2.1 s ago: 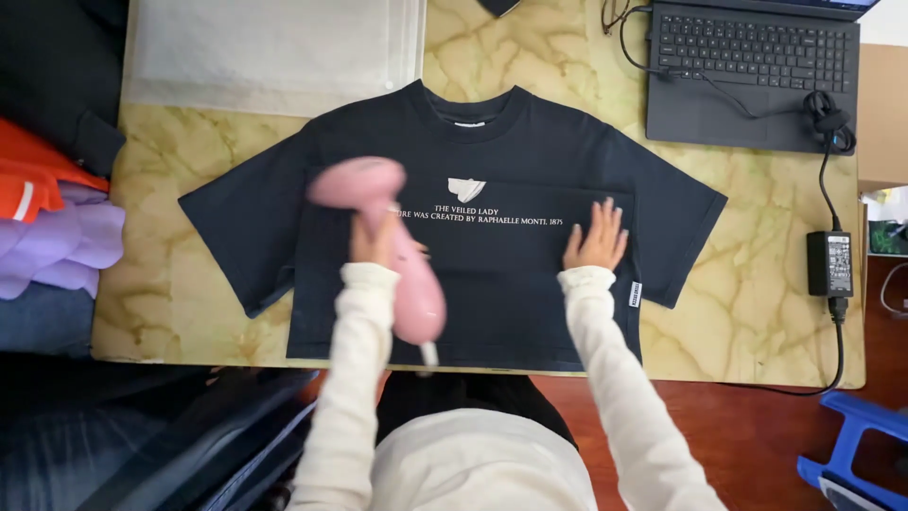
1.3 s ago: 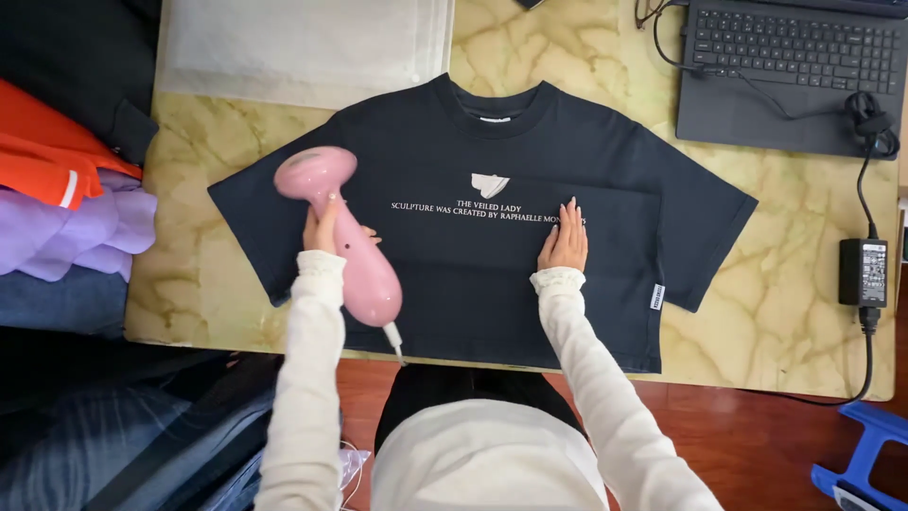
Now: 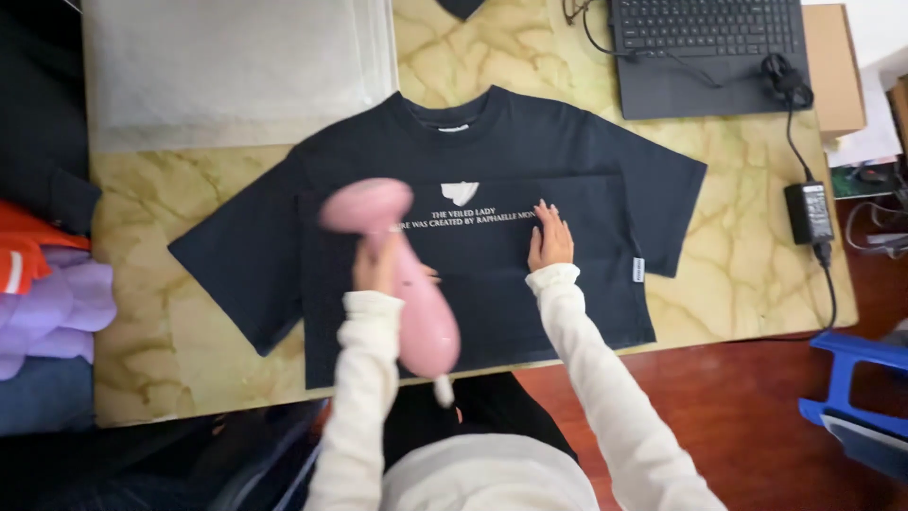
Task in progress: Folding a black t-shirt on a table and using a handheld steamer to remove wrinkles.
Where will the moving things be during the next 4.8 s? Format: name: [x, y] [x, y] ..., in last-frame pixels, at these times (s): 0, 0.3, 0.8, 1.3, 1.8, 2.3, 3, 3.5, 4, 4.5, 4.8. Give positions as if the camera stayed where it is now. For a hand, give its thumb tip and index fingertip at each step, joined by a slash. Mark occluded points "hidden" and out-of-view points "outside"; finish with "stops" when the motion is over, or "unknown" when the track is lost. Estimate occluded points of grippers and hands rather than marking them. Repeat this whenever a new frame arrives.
pink handheld garment steamer: [407, 277] [522, 280] [327, 299] [530, 299] [422, 353] [484, 328] [443, 368] [374, 348] [488, 359] [371, 380] [538, 368]
left hand: [397, 231]/[372, 232] [536, 238]/[518, 234] [324, 238]/[304, 254] [525, 275]/[493, 258] [402, 321]/[409, 321] [472, 273]/[441, 269] [431, 344]/[427, 338] [365, 312]/[347, 300] [479, 317]/[461, 312] [383, 325]/[370, 322] [539, 317]/[513, 305]
right hand: [537, 228]/[538, 207] [553, 259]/[551, 237] [551, 268]/[550, 244] [590, 280]/[595, 260] [580, 303]/[586, 280] [590, 302]/[594, 287] [576, 317]/[585, 294] [574, 321]/[582, 295] [573, 322]/[582, 296] [574, 319]/[585, 297] [611, 321]/[611, 308]

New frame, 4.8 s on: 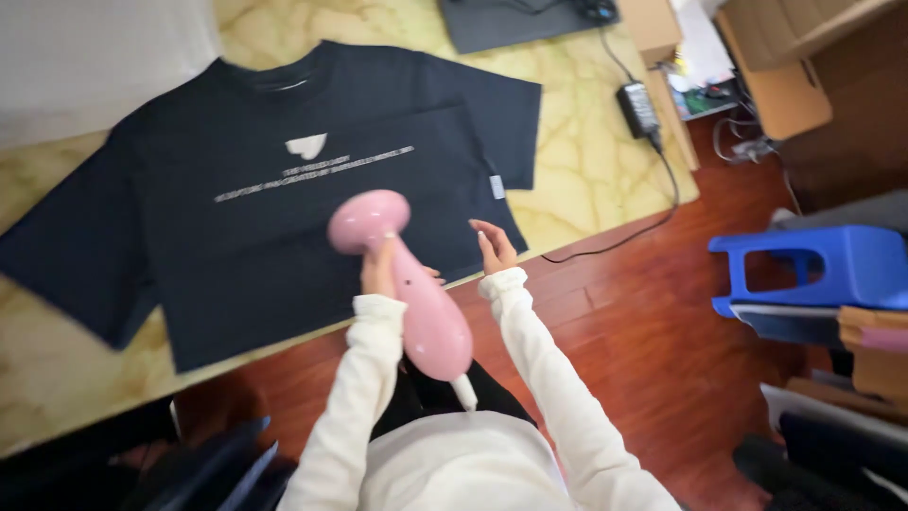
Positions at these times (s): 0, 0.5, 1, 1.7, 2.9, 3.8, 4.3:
pink handheld garment steamer: [413, 285] [522, 293] [538, 315] [523, 313] [384, 270] [206, 289] [387, 266]
left hand: [395, 232]/[381, 235] [553, 244]/[513, 230] [577, 264]/[542, 243] [573, 266]/[524, 243] [385, 213]/[350, 223] [189, 236]/[158, 250] [380, 221]/[357, 222]
right hand: [479, 231]/[476, 220] [583, 241]/[574, 234] [661, 301]/[654, 291] [656, 280]/[647, 269] [423, 220]/[422, 196] [424, 221]/[427, 195] [413, 197]/[409, 177]

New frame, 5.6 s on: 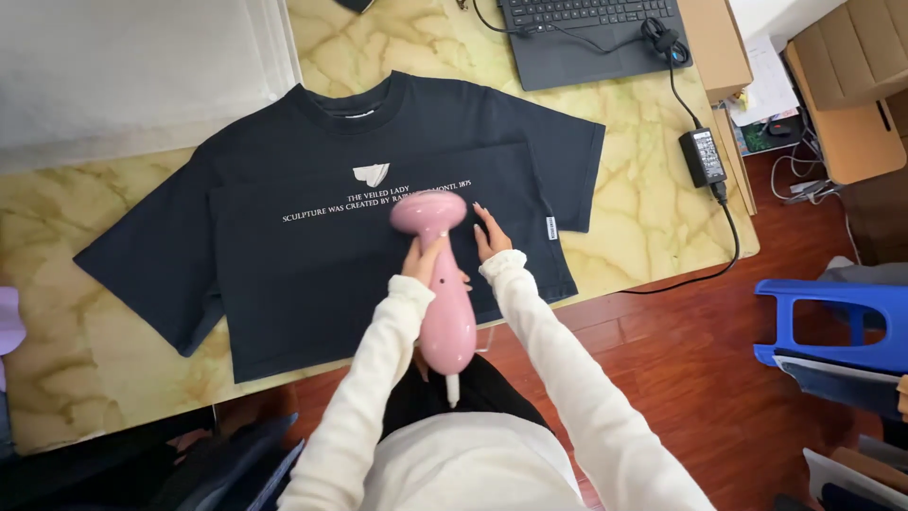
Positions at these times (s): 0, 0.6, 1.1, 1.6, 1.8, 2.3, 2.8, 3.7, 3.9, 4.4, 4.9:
pink handheld garment steamer: [443, 281] [250, 266] [402, 254] [374, 243] [406, 231] [519, 173] [426, 254] [437, 268] [449, 282] [535, 279] [471, 312]
left hand: [456, 233]/[427, 230] [226, 218]/[207, 231] [380, 214]/[389, 217] [315, 202]/[306, 181] [311, 197]/[283, 169] [312, 193]/[283, 164] [385, 212]/[380, 184] [378, 223]/[377, 197] [405, 234]/[401, 207] [406, 237]/[401, 212] [406, 265]/[398, 237]
right hand: [478, 228]/[476, 207] [479, 234]/[474, 212] [377, 257]/[393, 211] [338, 232]/[372, 206] [382, 215]/[408, 200] [500, 143]/[533, 144] [406, 239]/[429, 219] [416, 257]/[442, 230] [427, 265]/[450, 246] [521, 253]/[549, 248] [455, 300]/[474, 275]

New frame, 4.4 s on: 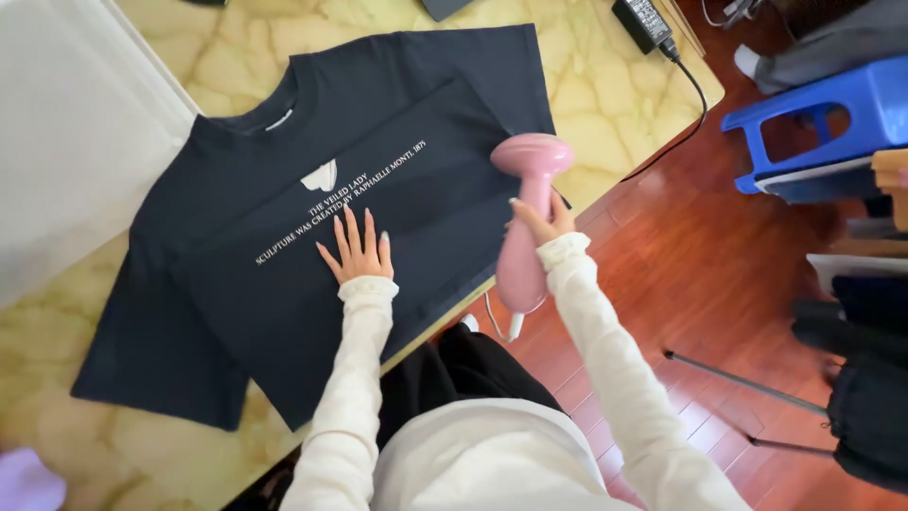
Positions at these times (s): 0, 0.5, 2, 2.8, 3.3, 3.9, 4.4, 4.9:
pink handheld garment steamer: [529, 223] [481, 281] [567, 274] [590, 272] [541, 235] [461, 241] [487, 165] [457, 178]
left hand: [384, 233]/[368, 211] [397, 261]/[377, 238] [416, 273]/[396, 253] [461, 271]/[430, 247] [486, 244]/[446, 207] [391, 209]/[373, 186] [396, 211]/[375, 186] [482, 183]/[448, 155]
right hand: [506, 204]/[530, 185] [461, 278]/[468, 243] [549, 264]/[563, 233] [573, 256]/[590, 224] [522, 216]/[540, 196] [435, 236]/[453, 200] [463, 142]/[492, 128] [462, 143]/[456, 138]

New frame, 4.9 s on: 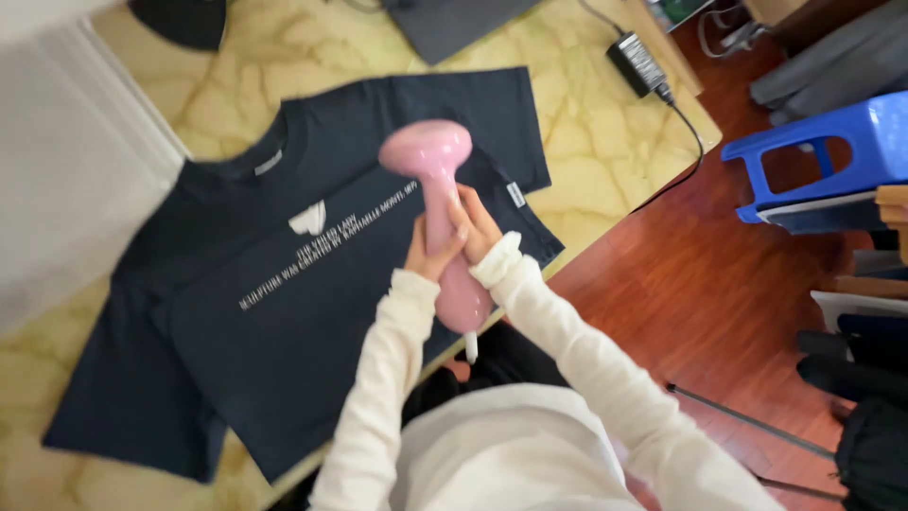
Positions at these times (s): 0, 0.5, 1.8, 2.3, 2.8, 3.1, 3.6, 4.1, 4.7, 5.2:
pink handheld garment steamer: [445, 226] [477, 214] [503, 274] [332, 445] [443, 349] [438, 360] [325, 472] [464, 383] [375, 475] [421, 410]
left hand: [470, 232]/[437, 201] [492, 216]/[466, 200] [521, 259]/[492, 250] [347, 415]/[337, 424] [456, 330]/[434, 331] [451, 337]/[430, 336] [328, 447]/[316, 452] [473, 363]/[455, 357] [382, 443]/[364, 437] [298, 385]/[273, 373]
right hand: [449, 193]/[444, 185] [479, 177]/[468, 156] [490, 214]/[478, 194] [477, 235]/[472, 205] [471, 231]/[466, 201] [472, 232]/[468, 203] [474, 230]/[470, 202] [462, 297]/[452, 275] [365, 416]/[351, 405] [363, 394]/[377, 390]

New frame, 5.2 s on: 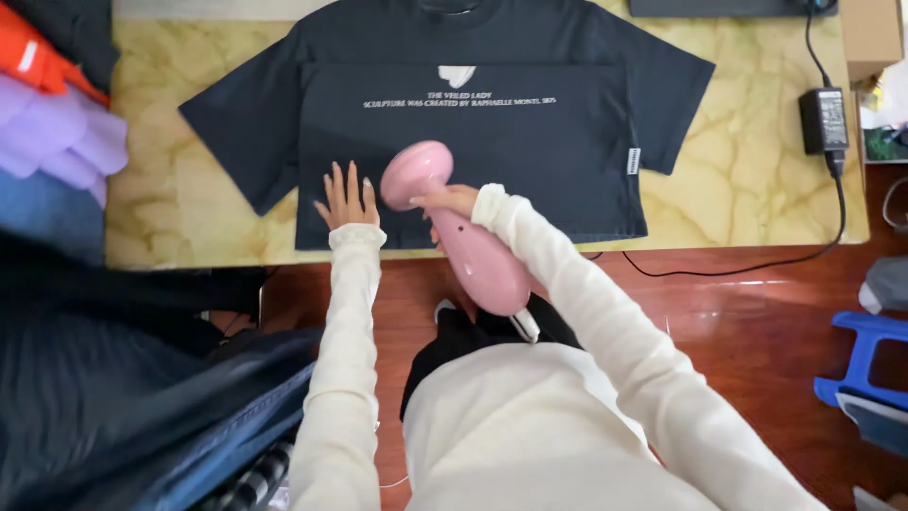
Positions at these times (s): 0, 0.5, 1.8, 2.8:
pink handheld garment steamer: [460, 231] [678, 234] [832, 168] [817, 104]
left hand: [364, 184]/[352, 164] [387, 193]/[365, 169] [623, 178]/[616, 150] [478, 117]/[462, 100]
right hand: [419, 199]/[425, 216] [646, 196]/[635, 203] [773, 143]/[804, 133] [696, 37]/[711, 25]

